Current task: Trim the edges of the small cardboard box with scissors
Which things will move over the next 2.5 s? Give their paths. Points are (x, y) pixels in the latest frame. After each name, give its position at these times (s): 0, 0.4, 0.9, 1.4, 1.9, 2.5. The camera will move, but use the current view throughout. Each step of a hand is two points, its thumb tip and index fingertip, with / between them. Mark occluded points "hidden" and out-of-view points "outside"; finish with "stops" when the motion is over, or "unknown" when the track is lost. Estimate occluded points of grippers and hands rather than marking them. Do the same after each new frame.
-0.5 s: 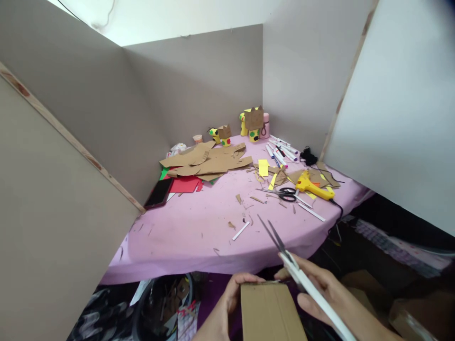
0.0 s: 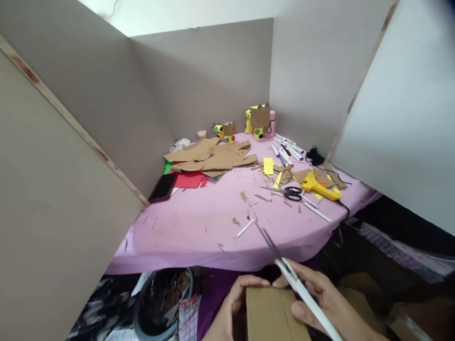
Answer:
white-handled scissors: (294, 279) (299, 276) (336, 295) (332, 294) (330, 293) (327, 294)
left hand: outside/(263, 284) outside/(259, 282) (245, 271)/(261, 283) (249, 271)/(258, 284) (247, 275)/(256, 278) (252, 289)/(250, 273)
right hand: (293, 310)/(273, 265) (300, 307)/(284, 264) (363, 320)/(327, 281) (350, 307)/(317, 282) (353, 304)/(320, 280) (348, 303)/(315, 281)

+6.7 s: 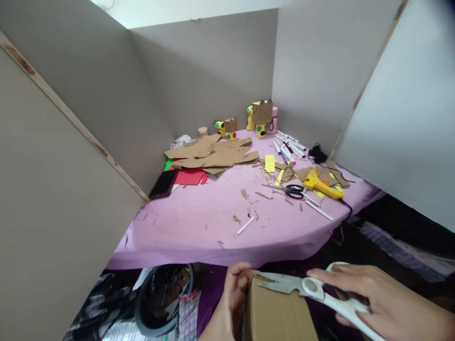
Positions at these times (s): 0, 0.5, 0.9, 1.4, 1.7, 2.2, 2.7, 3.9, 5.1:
white-handled scissors: (320, 291) (319, 291) (315, 289) (314, 290) (310, 289) (306, 285) (302, 286) (297, 288) (334, 298)
left hand: (249, 275)/(246, 268) (247, 270)/(249, 269) (245, 266)/(239, 284) (245, 267)/(240, 284) (251, 275)/(245, 268) (250, 274)/(243, 268) (251, 280)/(243, 261) (248, 281)/(230, 248) (247, 278)/(224, 251)
right hand: (335, 303)/(308, 270) (336, 309)/(303, 283) (337, 311)/(299, 277) (337, 303)/(299, 277) (332, 302)/(293, 276) (333, 300)/(293, 275) (323, 302)/(293, 292) (316, 308)/(295, 305) (358, 327)/(320, 290)

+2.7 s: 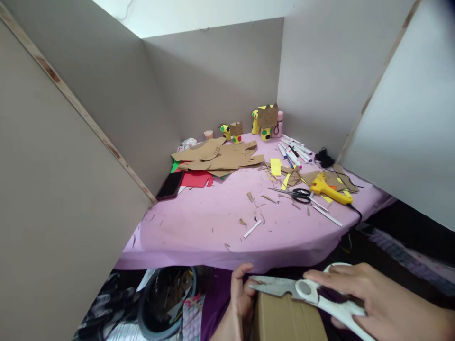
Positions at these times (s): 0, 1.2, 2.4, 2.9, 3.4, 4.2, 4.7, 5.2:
white-handled scissors: (313, 293) (307, 294) (346, 306) (349, 309) (353, 268) (301, 262) (302, 272) (306, 264)
left hand: (260, 284)/(251, 265) (256, 285)/(237, 251) (256, 282)/(230, 254) (251, 279)/(238, 253) (248, 282)/(252, 263) (252, 259)/(273, 277) (276, 295)/(265, 250) outside/(266, 276)
right hand: (335, 310)/(304, 299) (328, 316)/(306, 312) (373, 339)/(331, 298) (393, 337)/(340, 292) (349, 294)/(330, 259) (298, 280)/(283, 255) (292, 293)/(284, 261) (298, 278)/(290, 261)

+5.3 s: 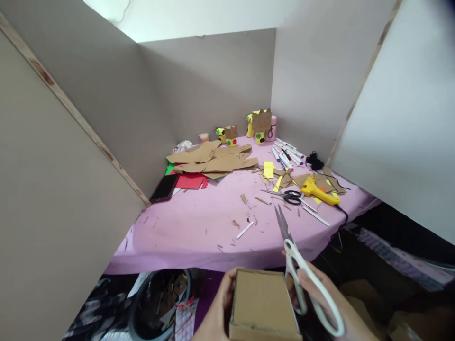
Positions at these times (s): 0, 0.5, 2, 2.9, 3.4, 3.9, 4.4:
small cardboard box: (263, 305) (258, 317) (263, 323) (263, 325) (259, 282) (270, 300) (247, 309)
white-handled scissors: (295, 260) (330, 318) (325, 312) (326, 312) (291, 260) (279, 246) (328, 310)
left hand: outside/(244, 271) (237, 297)/(241, 289) (241, 292)/(242, 296) (241, 287)/(244, 296) (266, 326)/(229, 259) outside/(258, 265) outside/(229, 271)
right hand: (296, 270)/(282, 260) outside/(315, 305) (340, 331)/(312, 296) (366, 331)/(317, 293) (287, 277)/(279, 254) (270, 255)/(264, 250) (351, 340)/(316, 290)

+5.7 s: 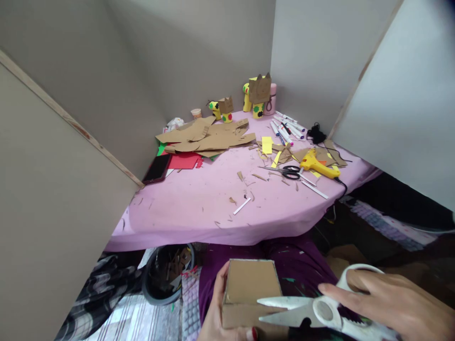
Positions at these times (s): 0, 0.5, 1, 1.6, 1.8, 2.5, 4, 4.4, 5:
small cardboard box: (253, 294) (256, 295) (255, 296) (254, 295) (258, 294) (265, 277) (273, 284) (274, 285) (244, 260)
white-handled scissors: (333, 313) hidden hidden (328, 311) (320, 310) (316, 279) (318, 285) (318, 288) (319, 245)
left hand: (255, 332)/(235, 260) (255, 337)/(234, 261) (257, 340)/(228, 262) (256, 339)/(232, 263) (260, 340)/(233, 262) (267, 311)/(245, 242) (277, 324)/(250, 246) (277, 326)/(250, 247) (245, 272)/(211, 242)

